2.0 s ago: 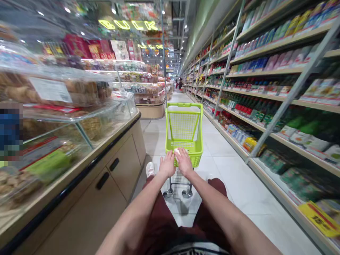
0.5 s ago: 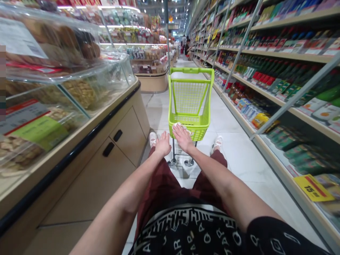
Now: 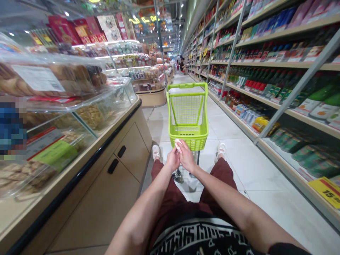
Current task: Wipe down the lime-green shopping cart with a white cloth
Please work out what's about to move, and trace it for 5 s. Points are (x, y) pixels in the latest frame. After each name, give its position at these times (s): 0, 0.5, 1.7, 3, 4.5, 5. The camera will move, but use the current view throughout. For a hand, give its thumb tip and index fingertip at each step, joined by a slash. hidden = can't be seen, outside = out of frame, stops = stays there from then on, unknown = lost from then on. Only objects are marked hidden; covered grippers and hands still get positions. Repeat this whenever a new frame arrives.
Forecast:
white cloth: (177, 144) (180, 149) hidden (182, 146) (195, 143) (200, 145)
left hand: (178, 146)/(182, 147) (178, 148)/(178, 148) (182, 155)/(180, 155) (176, 152)/(176, 141) (184, 160)/(184, 149) (196, 159)/(197, 148)
right hand: (182, 151)/(177, 143) (183, 157)/(185, 147) (182, 169)/(177, 153) (188, 152)/(182, 145) (197, 153)/(191, 148) (203, 153)/(197, 146)

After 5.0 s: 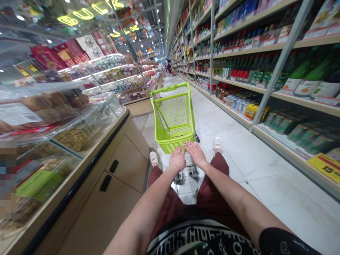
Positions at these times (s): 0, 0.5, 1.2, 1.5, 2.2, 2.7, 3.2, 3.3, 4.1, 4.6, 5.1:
white cloth: (187, 145) (185, 141) (176, 149) (162, 140) (173, 143) (184, 136) (193, 138) (190, 140) (177, 144) (172, 139) (187, 139)
left hand: (184, 161)/(185, 150) (175, 161)/(174, 150) (171, 163)/(169, 152) (165, 164)/(163, 154) (169, 163)/(168, 154) (179, 160)/(178, 150) (181, 160)/(179, 150) (182, 160)/(180, 149) (167, 150)/(168, 142) (163, 151)/(167, 142) (175, 155)/(176, 144)
right hand: (191, 153)/(185, 147) (190, 149)/(183, 144) (181, 156)/(175, 153) (168, 150)/(161, 147) (176, 151)/(169, 149) (189, 145)/(182, 140) (196, 145)/(190, 137) (195, 146)/(189, 139) (184, 149)/(176, 145) (178, 147)/(170, 142) (193, 145)/(185, 138)

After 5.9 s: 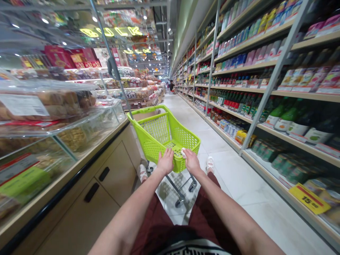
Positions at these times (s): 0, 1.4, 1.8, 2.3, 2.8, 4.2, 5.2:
lime-green shopping cart: (167, 141) (167, 143) (167, 144) (165, 148) (161, 148) stops
white cloth: (184, 152) (184, 159) (194, 158) (200, 156) (192, 153) (187, 148) (179, 151)
left hand: (171, 163)/(174, 151) (172, 167)/(174, 152) (179, 167)/(182, 154) (176, 164)/(178, 151) (172, 163)/(173, 149) (162, 161)/(162, 148) (175, 153)/(178, 149)
right hand: (187, 160)/(181, 151) (188, 165)/(183, 156) (198, 162)/(194, 154) (204, 162)/(200, 152) (198, 163)/(193, 152) (190, 157)/(186, 148) (188, 156)/(189, 148)

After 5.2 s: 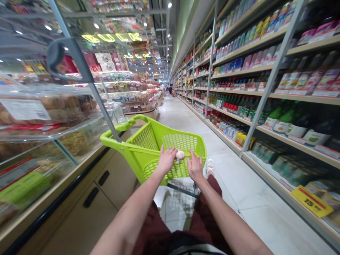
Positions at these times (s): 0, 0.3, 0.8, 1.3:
white cloth: (180, 154) (182, 154) (165, 154) (171, 154)
left hand: (176, 156)/(179, 152) (182, 159)/(181, 150) (160, 154)/(165, 149) (167, 155)/(168, 153)
right hand: (189, 159)/(189, 151) (183, 156)/(183, 149) (181, 158)/(183, 150) (181, 159)/(182, 151)

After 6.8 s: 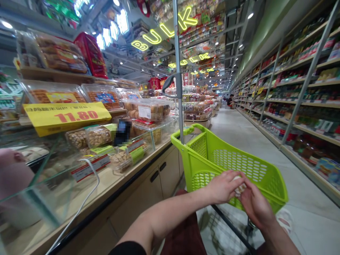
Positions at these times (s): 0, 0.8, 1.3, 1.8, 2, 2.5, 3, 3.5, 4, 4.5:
lime-green shopping cart: (226, 170) (222, 169) (220, 169) (218, 168) (218, 169) (216, 168) (217, 167) (217, 167) (221, 169) (223, 168)
white cloth: (240, 188) (210, 160) (200, 155) (206, 157) (199, 152) (208, 159) (217, 165) (223, 169) (222, 169) (208, 164)
left hand: (237, 192)/(245, 179) (207, 161)/(210, 158) (198, 156)/(202, 153) (204, 160)/(206, 156) (196, 154)/(199, 149) (204, 160)/(208, 156) (214, 166)/(218, 164) (220, 171)/(224, 168) (218, 169)/(222, 162) (206, 170)/(205, 157)
right hand: (243, 178)/(236, 170) (241, 181)/(238, 174) (233, 187)/(230, 174) (234, 189)/(231, 174) stops

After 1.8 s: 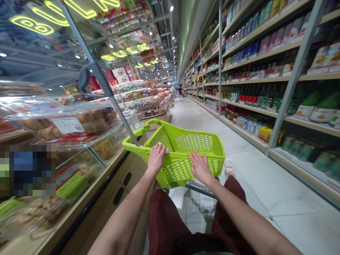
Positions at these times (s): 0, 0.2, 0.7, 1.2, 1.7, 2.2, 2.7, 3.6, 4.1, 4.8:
white cloth: (165, 150) (157, 148) (167, 151) (176, 153) (181, 154) (181, 154) (169, 155) (181, 154) (186, 152) (201, 151)
left hand: (164, 153)/(166, 148) (155, 151)/(157, 145) (164, 153)/(167, 148) (173, 155)/(177, 151) (179, 157)/(182, 153) (178, 156)/(179, 148) (168, 162)/(165, 150) (169, 163)/(168, 149) stops

